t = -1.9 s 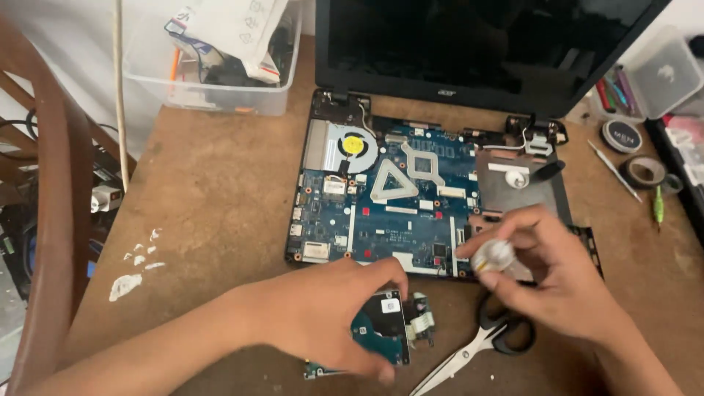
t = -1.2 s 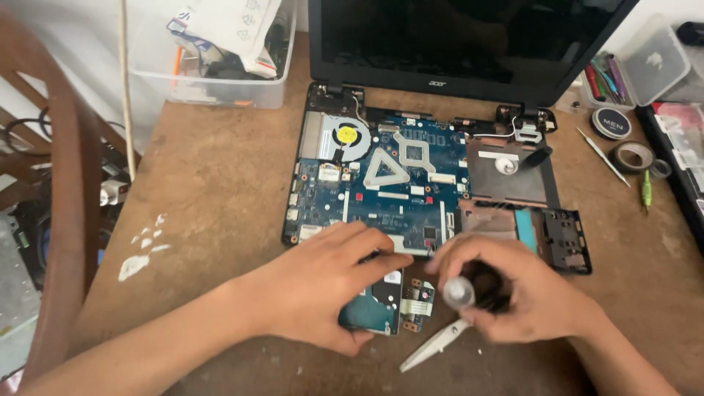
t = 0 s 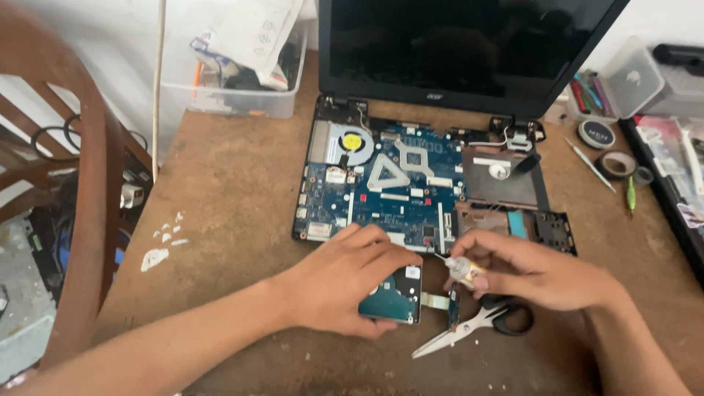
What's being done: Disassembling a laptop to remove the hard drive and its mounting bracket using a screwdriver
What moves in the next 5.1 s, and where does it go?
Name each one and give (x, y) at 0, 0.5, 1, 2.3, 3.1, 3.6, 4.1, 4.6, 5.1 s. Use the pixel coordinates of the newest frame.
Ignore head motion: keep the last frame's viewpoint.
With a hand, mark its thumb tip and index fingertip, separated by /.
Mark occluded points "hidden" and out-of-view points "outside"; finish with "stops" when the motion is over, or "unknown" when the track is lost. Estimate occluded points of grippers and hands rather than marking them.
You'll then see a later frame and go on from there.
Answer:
small glue bottle with yellow label: (465, 272) (466, 292) (463, 287) (458, 284) (457, 283) (456, 285) (476, 270) (558, 194) (498, 221)
left hand: (392, 328)/(416, 258) (395, 321)/(408, 258) (388, 315)/(396, 275) (382, 317)/(392, 269) (381, 317)/(395, 268) (382, 318)/(395, 266) (383, 321)/(392, 265) (381, 319)/(418, 268) (379, 325)/(413, 271)
right hand: (470, 284)/(451, 268) (476, 314)/(451, 278) (466, 306)/(449, 278) (455, 300)/(446, 277) (452, 300)/(446, 276) (451, 300)/(445, 280) (478, 287)/(463, 256) (548, 210)/(556, 188) (503, 239)/(501, 209)

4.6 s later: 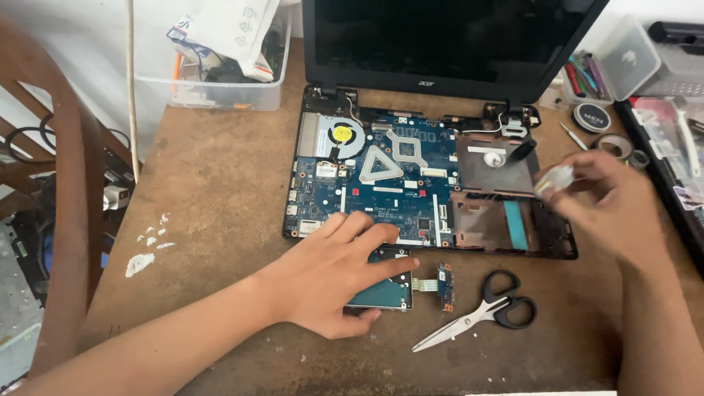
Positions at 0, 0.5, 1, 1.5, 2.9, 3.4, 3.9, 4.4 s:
hard drive in metal bracket with ribbon cable: (376, 284) (380, 287) (378, 286) (378, 281) (385, 298) (385, 300) (387, 298) (389, 295)
small glue bottle with yellow label: (554, 180) (494, 210) stops
left hand: (377, 315)/(413, 261) (375, 321)/(408, 265) (372, 324)/(409, 262) (382, 308)/(404, 245) (383, 331)/(420, 263) (384, 333)/(422, 269) (386, 324)/(422, 265) (387, 319)/(415, 261)
right hand: (544, 197)/(551, 174) (499, 228)/(496, 197) (528, 226)/(534, 212) (407, 283)/(415, 275) (425, 301)/(427, 298) (426, 300)/(431, 299) (416, 297)/(429, 299) (424, 300)/(431, 298)

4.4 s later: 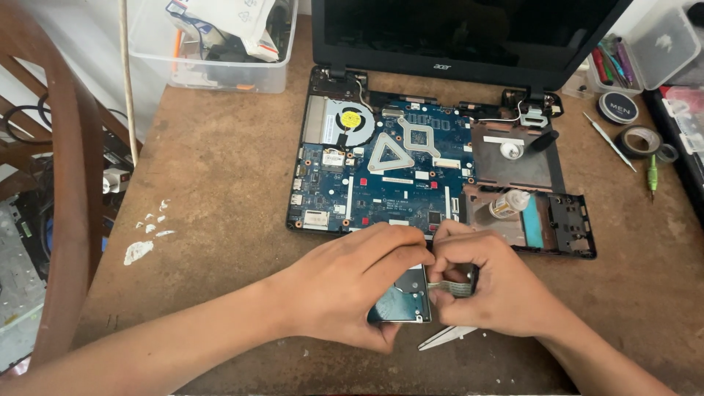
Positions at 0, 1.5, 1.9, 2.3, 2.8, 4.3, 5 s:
hard drive in metal bracket with ribbon cable: (397, 296) (399, 297) (400, 301) (397, 314) (398, 323) (409, 304) (407, 314)
left hand: (393, 320)/(426, 262) (398, 318)/(424, 261) (391, 314)/(427, 263) (404, 348)/(425, 276) (409, 356)/(435, 300) (398, 301)/(440, 265) (407, 322)/(436, 275)
right hand: (433, 300)/(441, 299) (430, 302)/(435, 299) (433, 300)/(442, 306) (434, 318)/(439, 322) (437, 324)/(444, 328) (428, 290)/(436, 307) (435, 301)/(450, 314)

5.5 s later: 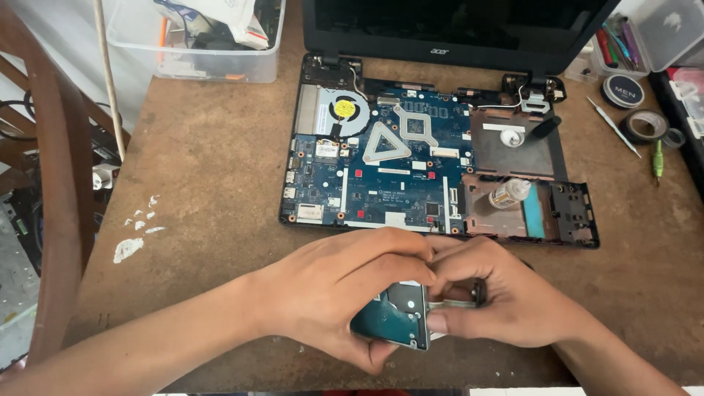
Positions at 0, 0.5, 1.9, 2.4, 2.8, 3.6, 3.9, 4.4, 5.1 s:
hard drive in metal bracket with ribbon cable: (393, 315) (394, 314) (372, 280) (373, 280) (374, 284) stops
left hand: (393, 339)/(428, 277) (402, 349)/(428, 273) (379, 329)/(389, 239) (383, 332)/(391, 243) (379, 334)/(391, 251) stops
right hand: (420, 320)/(433, 323) (426, 315)/(436, 321) (398, 313)/(388, 269) (384, 329)/(391, 270) (382, 319)/(393, 294) (409, 307)/(391, 293) (400, 318)/(396, 311) (403, 295)/(382, 283) (410, 295)/(387, 284)

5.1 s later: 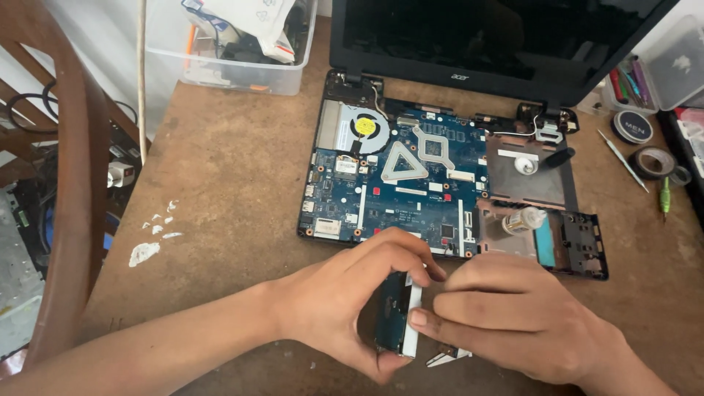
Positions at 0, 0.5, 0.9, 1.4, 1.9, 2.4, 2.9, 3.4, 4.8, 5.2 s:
right hand: (438, 324)/(416, 312) (414, 318)/(421, 316) (423, 327)/(425, 317) (418, 313)/(422, 312) (424, 327)/(425, 318) (434, 326)/(424, 315) (419, 327)/(416, 316) (428, 326)/(422, 313) (425, 330)/(419, 309) (421, 337)/(420, 303)

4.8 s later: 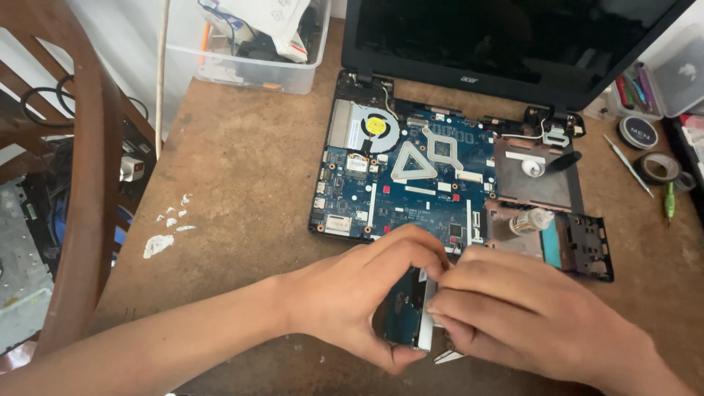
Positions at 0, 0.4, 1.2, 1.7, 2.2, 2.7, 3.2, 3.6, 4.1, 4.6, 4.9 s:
hard drive in metal bracket with ribbon cable: (408, 309) (413, 307) (413, 311) (412, 309) (427, 290) (415, 291) (406, 279) (408, 267) (408, 287) (410, 264) (468, 286)
left hand: (419, 356)/(436, 283) (420, 358)/(440, 262) (418, 360)/(441, 272) (418, 363)/(436, 273) (434, 357)/(438, 240) (427, 291)/(435, 221) (422, 258)/(444, 209) (421, 330)/(432, 245) (425, 320)/(404, 263) (432, 331)/(415, 310) (406, 280)/(371, 164)
right hand: (438, 322)/(433, 301) (433, 329)/(432, 295) (431, 335)/(434, 308) (430, 295)/(434, 288) (454, 371)/(452, 222) (429, 309)/(423, 284) (421, 289)/(428, 288) (432, 320)/(432, 285) (515, 269)/(541, 265) (440, 284)/(412, 250) (491, 264)/(445, 262)

